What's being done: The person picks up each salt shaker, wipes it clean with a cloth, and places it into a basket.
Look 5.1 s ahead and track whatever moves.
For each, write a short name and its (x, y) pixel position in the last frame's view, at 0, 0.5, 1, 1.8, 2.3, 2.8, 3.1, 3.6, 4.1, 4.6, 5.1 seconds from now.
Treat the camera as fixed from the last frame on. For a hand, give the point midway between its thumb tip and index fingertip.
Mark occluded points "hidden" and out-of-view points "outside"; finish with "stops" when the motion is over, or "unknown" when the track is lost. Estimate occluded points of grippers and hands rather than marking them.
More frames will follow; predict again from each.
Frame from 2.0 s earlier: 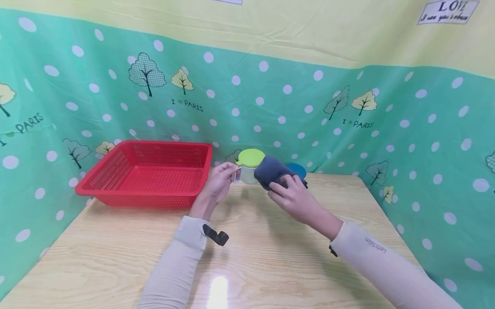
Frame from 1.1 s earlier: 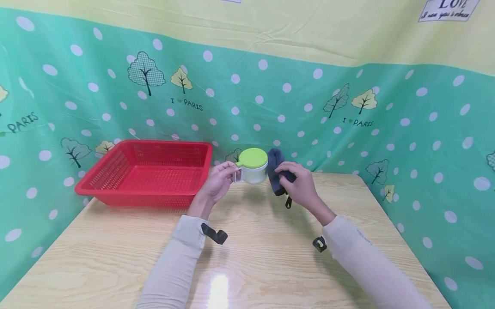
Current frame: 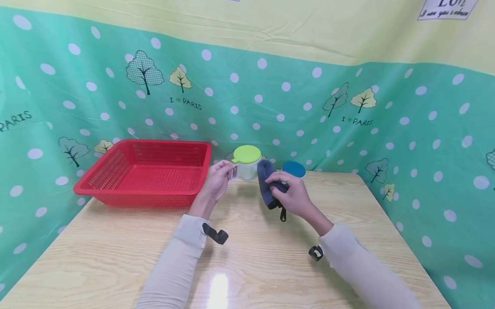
dark blue cloth: (268, 185) (268, 186) (278, 175) (280, 173) (275, 177) (266, 184) (260, 190) (258, 192) (260, 191) (264, 186) (270, 182)
right hand: (267, 186) (268, 186) (277, 173) (281, 169) (277, 175) (266, 184) (260, 190) (264, 189) (264, 186) (267, 179) (273, 175)

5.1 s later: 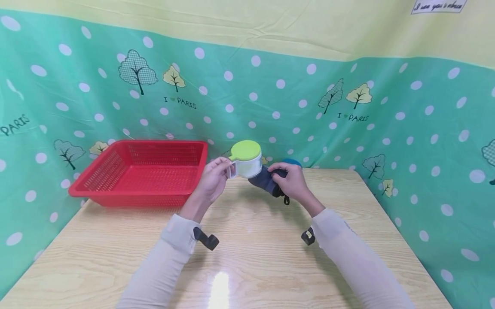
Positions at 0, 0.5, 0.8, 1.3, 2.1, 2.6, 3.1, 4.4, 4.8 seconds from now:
salt shaker with green lid: (246, 159) (241, 159) (228, 157) (190, 153) (172, 163) (178, 168) (178, 169) stops
dark blue cloth: (266, 180) (269, 174) (273, 171) (289, 165) (316, 166) (326, 172) (326, 185) (324, 188) (323, 188)
left hand: (227, 164) (221, 164) (207, 161) (171, 157) (157, 163) (165, 166) (167, 170) (159, 180) (160, 165)
right hand: (268, 173) (273, 170) (280, 167) (298, 161) (324, 162) (335, 169) (333, 180) (325, 188) (325, 187)

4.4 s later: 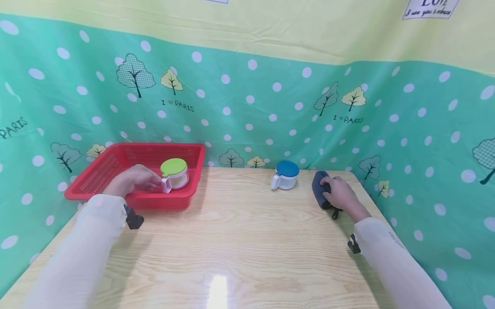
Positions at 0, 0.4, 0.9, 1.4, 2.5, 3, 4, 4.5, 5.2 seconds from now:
salt shaker with blue lid: (286, 175) (286, 175) (286, 175) (286, 175) (286, 175) (286, 175) (287, 177) (284, 179) (267, 170)
dark blue cloth: (320, 189) (320, 189) (320, 190) (320, 189) (320, 190) (320, 189) (320, 189) (319, 186) (301, 176)
left hand: (157, 182) (157, 167) (180, 157) (206, 156) (258, 174) (272, 180) (275, 181) (268, 182) (247, 173)
right hand: (322, 189) (321, 188) (321, 189) (321, 189) (321, 189) (320, 189) (321, 189) (321, 186) (303, 175)

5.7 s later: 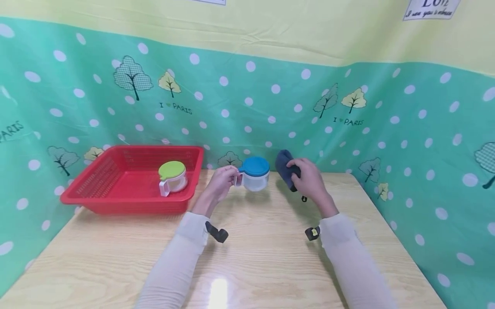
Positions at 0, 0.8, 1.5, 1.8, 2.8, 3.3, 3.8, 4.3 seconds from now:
salt shaker with blue lid: (255, 173) (252, 170) (250, 169) (248, 168) (253, 168) (250, 166) (245, 162) (248, 161)
dark blue cloth: (286, 170) (278, 169) (275, 170) (272, 171) (276, 169) (274, 172) (266, 175) (271, 172)
left hand: (235, 174) (231, 170) (229, 169) (227, 168) (231, 169) (230, 168) stops
right hand: (288, 170) (280, 172) (277, 173) (274, 175) (277, 173) (274, 176) (267, 179) (273, 175)

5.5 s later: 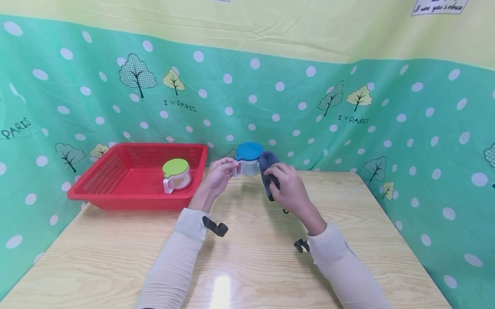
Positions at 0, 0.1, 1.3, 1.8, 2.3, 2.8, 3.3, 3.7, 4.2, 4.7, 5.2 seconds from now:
salt shaker with blue lid: (250, 159) (248, 159) (253, 158) (252, 158) (252, 160) (256, 162) (260, 166) (255, 166) (249, 164) (257, 166) (255, 164)
dark blue cloth: (268, 173) (266, 175) (252, 190) (264, 183) (276, 175) (283, 172) (282, 168) (278, 167) (269, 173) (279, 170) (275, 171)
right hand: (266, 178) (264, 180) (256, 188) (272, 179) (284, 172) (288, 169) (285, 167) (279, 168) (270, 174) (279, 169) (274, 171)

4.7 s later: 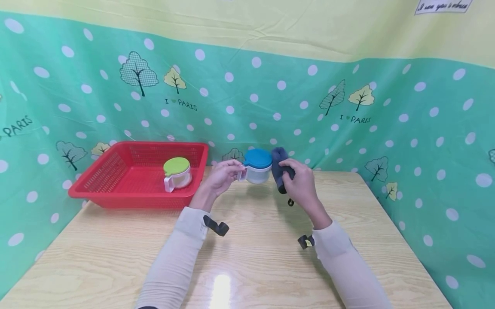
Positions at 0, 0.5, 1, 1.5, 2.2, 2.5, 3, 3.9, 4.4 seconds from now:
salt shaker with blue lid: (258, 166) (256, 163) (252, 160) (252, 157) (250, 156) (252, 158) (256, 167) (259, 177) (260, 182)
dark blue cloth: (280, 169) (277, 170) (268, 174) (261, 181) (273, 173) (276, 169) (280, 171) (282, 177) (282, 179)
left hand: (239, 168) (238, 166) (241, 165) (239, 164) (231, 161) (229, 162) (231, 167) (234, 171) (235, 174)
right hand: (280, 168) (275, 170) (265, 177) (259, 183) (274, 172) (278, 169) (280, 169) (280, 172) (278, 174)

